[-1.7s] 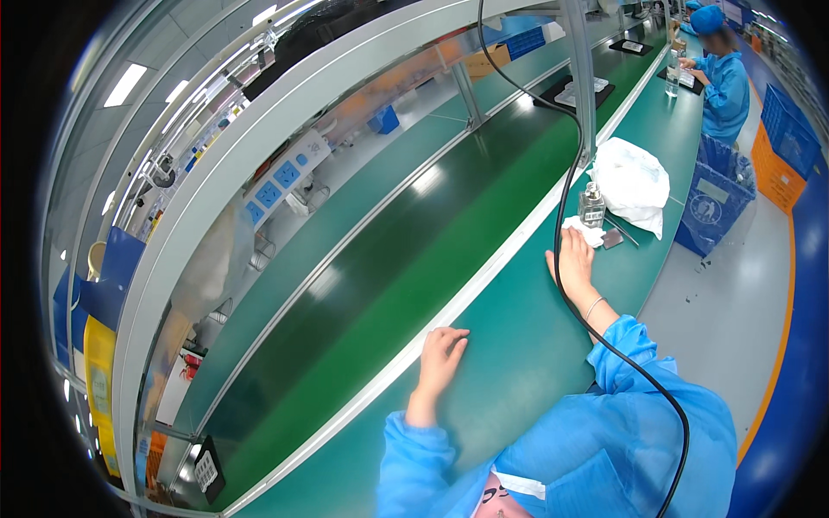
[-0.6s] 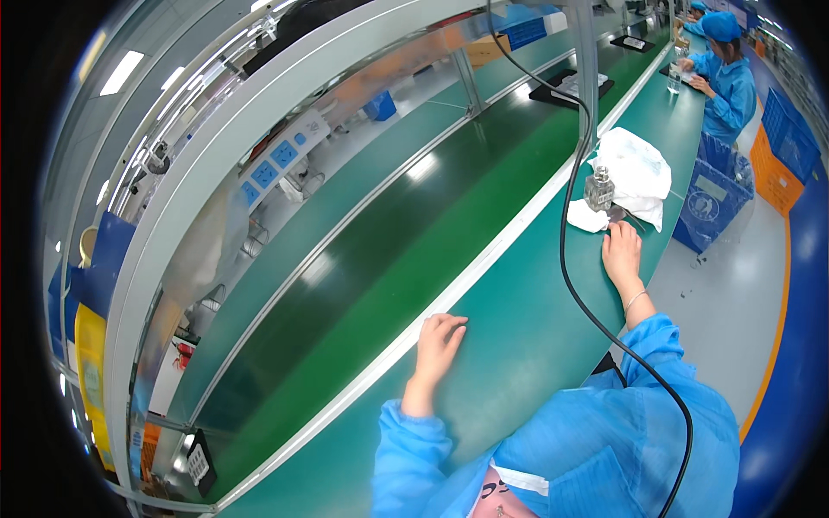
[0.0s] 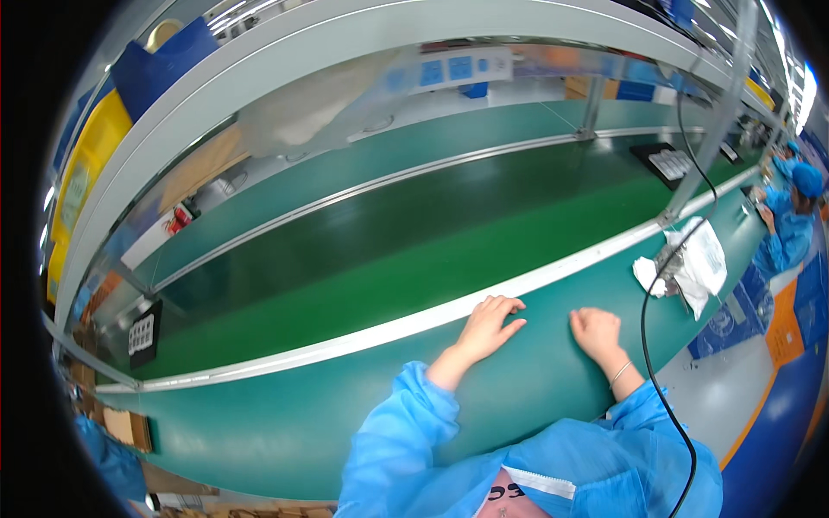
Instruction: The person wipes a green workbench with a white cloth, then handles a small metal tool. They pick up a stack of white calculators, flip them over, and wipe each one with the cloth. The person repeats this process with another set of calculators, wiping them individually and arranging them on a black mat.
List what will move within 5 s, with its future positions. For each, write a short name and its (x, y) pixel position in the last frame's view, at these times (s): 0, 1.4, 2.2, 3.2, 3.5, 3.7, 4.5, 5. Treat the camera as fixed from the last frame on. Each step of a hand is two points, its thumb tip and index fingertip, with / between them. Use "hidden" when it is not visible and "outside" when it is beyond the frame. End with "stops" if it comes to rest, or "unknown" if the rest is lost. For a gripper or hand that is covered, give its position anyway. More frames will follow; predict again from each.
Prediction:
left hand: (522, 323)/(522, 308) (480, 305)/(471, 281) (485, 327)/(488, 301) (451, 300)/(451, 300) (450, 308)/(450, 297) (453, 307)/(453, 296) (456, 320)/(457, 308) (462, 320)/(464, 310)
right hand: (573, 315)/(582, 325) (470, 294)/(463, 268) (454, 342)/(438, 323) (447, 317)/(433, 297) (446, 328)/(433, 306) (444, 327)/(431, 303) (571, 200)/(573, 197) (638, 194)/(646, 201)

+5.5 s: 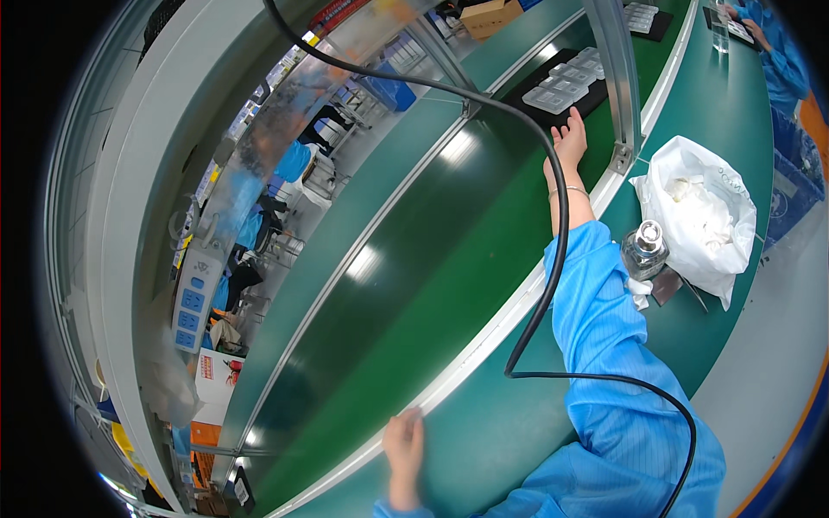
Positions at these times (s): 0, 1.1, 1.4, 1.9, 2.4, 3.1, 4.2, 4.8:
black mat: (562, 89) (554, 93) (547, 108) (430, 282) (425, 483) stops
white calculator with gray back: (545, 100) (525, 102) (510, 117) (404, 301) (406, 488) outside (407, 513) (416, 507)
white calculator with gray back: (560, 88) (544, 92) (534, 109) (414, 296) (376, 515) (376, 515) (402, 499) (423, 499)
white calculator with gray back: (570, 75) (560, 81) (552, 100) (427, 275) (417, 457) (417, 457) (441, 491) (459, 485)
white calculator with gray back: (583, 66) (578, 73) (577, 93) (449, 263) (471, 483) (471, 483) (471, 483) (484, 473)
white calculator with gray back: (592, 57) (592, 66) (596, 87) (459, 254) (433, 442) (518, 464) (498, 463) (542, 443)
left hand: (419, 423)/(416, 413) (420, 422)/(418, 412) (426, 419)/(423, 409) (386, 405)/(392, 398) (351, 430)/(354, 422) outside outside/(469, 496) outside/(404, 507)
right hand: (568, 118)/(573, 107) (548, 111)/(534, 118) (517, 136)/(505, 138) (434, 318)/(420, 331) outside (551, 496)/(546, 439) (544, 497)/(528, 437) (568, 419)/(552, 405)

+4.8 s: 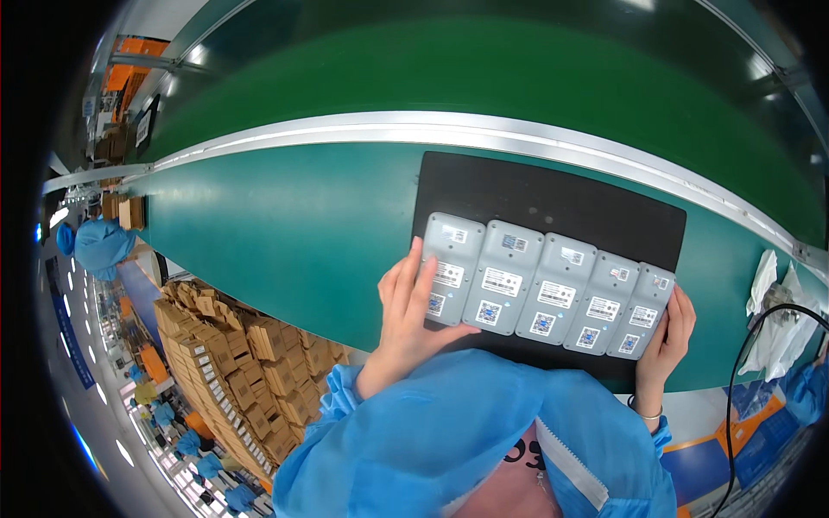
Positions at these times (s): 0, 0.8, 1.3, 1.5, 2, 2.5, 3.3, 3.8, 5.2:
white calculator with gray back: (448, 268) (445, 263) (442, 258) (440, 256) (438, 246) (519, 253) (489, 248) (555, 266) (512, 389)
white calculator with gray back: (501, 277) (502, 274) (502, 274) (503, 275) (499, 267) (493, 245) (519, 271) hidden (519, 382)
white calculator with gray back: (602, 303) (603, 301) (603, 301) (600, 301) (598, 295) (587, 300) hidden hidden (544, 326)
white calculator with gray back: (642, 312) (652, 308) (634, 302) (630, 302) (639, 309) (608, 295) (570, 268) hidden (533, 353)
left hand: (474, 329)/(431, 257) (356, 345)/(365, 237) (402, 309)/(384, 229) (410, 285)/(395, 225) (447, 301)/(449, 235) (524, 318)/(534, 256) (503, 314)/(494, 233) (539, 328)/(534, 242) (528, 367)/(512, 278)
right hand: (666, 313)/(669, 289) (676, 309)/(677, 286) (663, 302)/(665, 280) (662, 306)/(672, 282) (599, 341)/(635, 291) (565, 331)/(598, 283) (578, 298)/(616, 243) (572, 292)/(614, 228) (522, 329)/(605, 283)

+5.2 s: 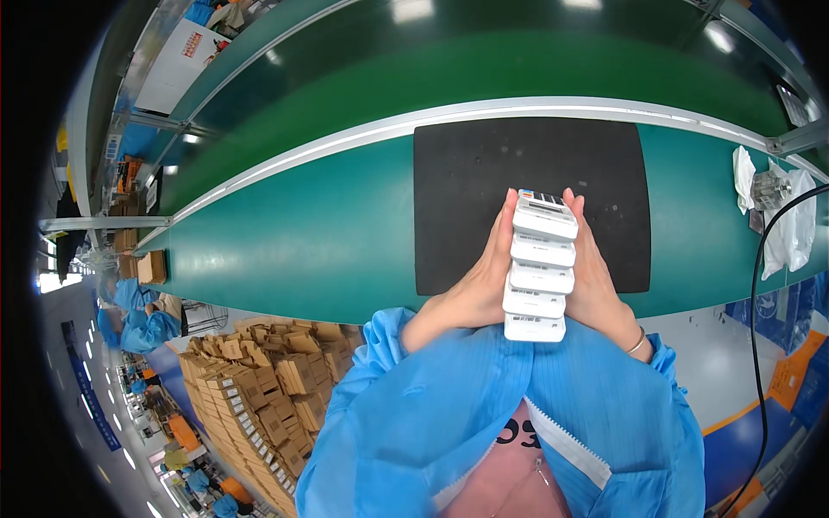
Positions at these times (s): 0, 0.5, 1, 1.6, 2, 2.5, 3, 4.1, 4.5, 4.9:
black mat: (531, 207) (531, 207) (531, 207) (531, 207) (531, 207) (546, 196) (547, 216) stops
white calculator with gray back: (534, 328) (530, 313) (511, 257) (534, 262) (533, 271) (459, 275) (544, 237) (629, 241) (636, 218) (642, 216)
white calculator with gray back: (534, 303) (534, 284) (518, 241) (536, 245) (543, 248) (474, 254) (537, 225) (576, 225) (574, 230) (598, 227)
white calculator with gray back: (545, 210) (542, 206) (543, 190) (548, 190) (548, 193) (430, 202) (478, 206) (453, 218) (444, 206) (446, 218)
white calculator with gray back: (543, 250) (541, 232) (533, 207) (542, 208) (551, 211) (454, 215) (501, 209) (509, 218) stops
white calculator with gray back: (540, 277) (538, 259) (528, 224) (542, 226) (539, 232) (450, 240) (515, 216) (540, 219) stops
left hand: (545, 308)/(498, 202) (550, 305)/(499, 189) (426, 222)/(450, 172) (473, 168)/(515, 148) (522, 300)/(538, 191) (452, 285)/(419, 204) (525, 300)/(471, 223) (485, 282)/(479, 176) (506, 278)/(515, 177) (476, 272)/(445, 177)
right hand: (529, 274)/(581, 195) (537, 274)/(578, 187) (544, 276)/(568, 186) (555, 287)/(589, 196) (550, 280)/(580, 169) (603, 204)/(610, 156) (534, 303)/(571, 214) (614, 297)/(651, 208) (563, 281)/(557, 177) (588, 284)/(597, 182)

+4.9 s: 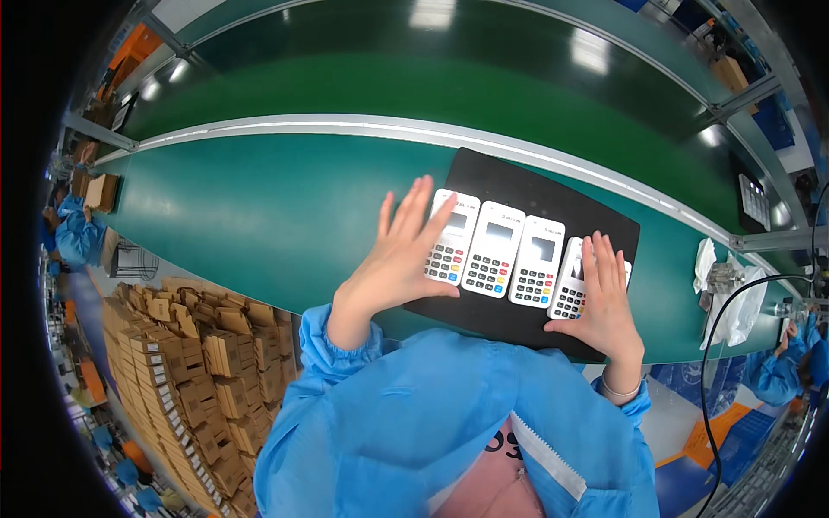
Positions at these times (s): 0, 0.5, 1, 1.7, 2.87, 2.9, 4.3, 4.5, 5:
white cloth: (703, 264) (703, 264) (703, 264) (673, 307) (591, 302) (603, 300) (560, 261) (594, 273) (589, 272)
white calculator with gray back: (619, 278) (614, 288) stops
left hand: (454, 294)/(455, 197) (442, 289)/(431, 209) (426, 287)/(417, 212) (440, 289)/(417, 214) (459, 294)/(435, 215) stops
right hand: (552, 327)/(587, 240) (520, 315)/(553, 224) (622, 304)/(627, 285) (702, 311)/(698, 296) (580, 302)/(575, 282) (608, 288)/(609, 268) (554, 285)/(558, 260) (603, 284)/(596, 273) (582, 292)/(579, 269)

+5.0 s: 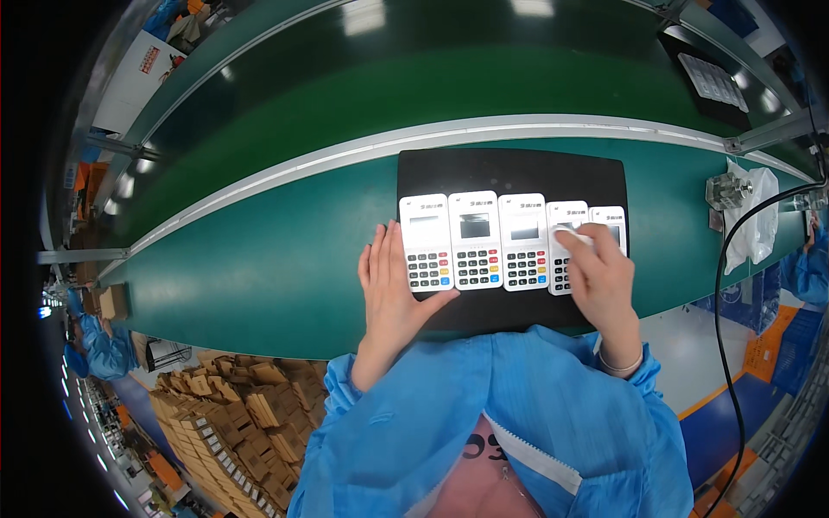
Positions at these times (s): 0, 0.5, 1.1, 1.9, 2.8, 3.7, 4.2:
white cloth: (573, 234) (534, 231) (744, 198) (610, 221) (582, 234) (588, 233) (467, 268)
black mat: (513, 240) (513, 240) (513, 240) (513, 240) (513, 240) (456, 237) (299, 211)
white calculator with gray back: (609, 241) (609, 241) (609, 241) (609, 241) (609, 241) (552, 251) (342, 206)
white calculator with gray back: (566, 247) (566, 247) (566, 247) (566, 247) (566, 247) (506, 247) (305, 206)
white calculator with gray back: (426, 242) (426, 242) (426, 242) (426, 242) (426, 242) (359, 242) (224, 219)
white calculator with gray back: (475, 240) (475, 240) (475, 240) (475, 240) (475, 240) (406, 240) (246, 213)
white calculator with gray back: (523, 241) (523, 241) (523, 241) (523, 241) (523, 241) (456, 241) (272, 207)
right hand: (575, 256)/(562, 234) (539, 261)/(536, 233) (748, 205)/(750, 191) (610, 243)/(599, 214) (592, 249)/(579, 234) (591, 254)/(586, 226) (485, 281)/(465, 268)

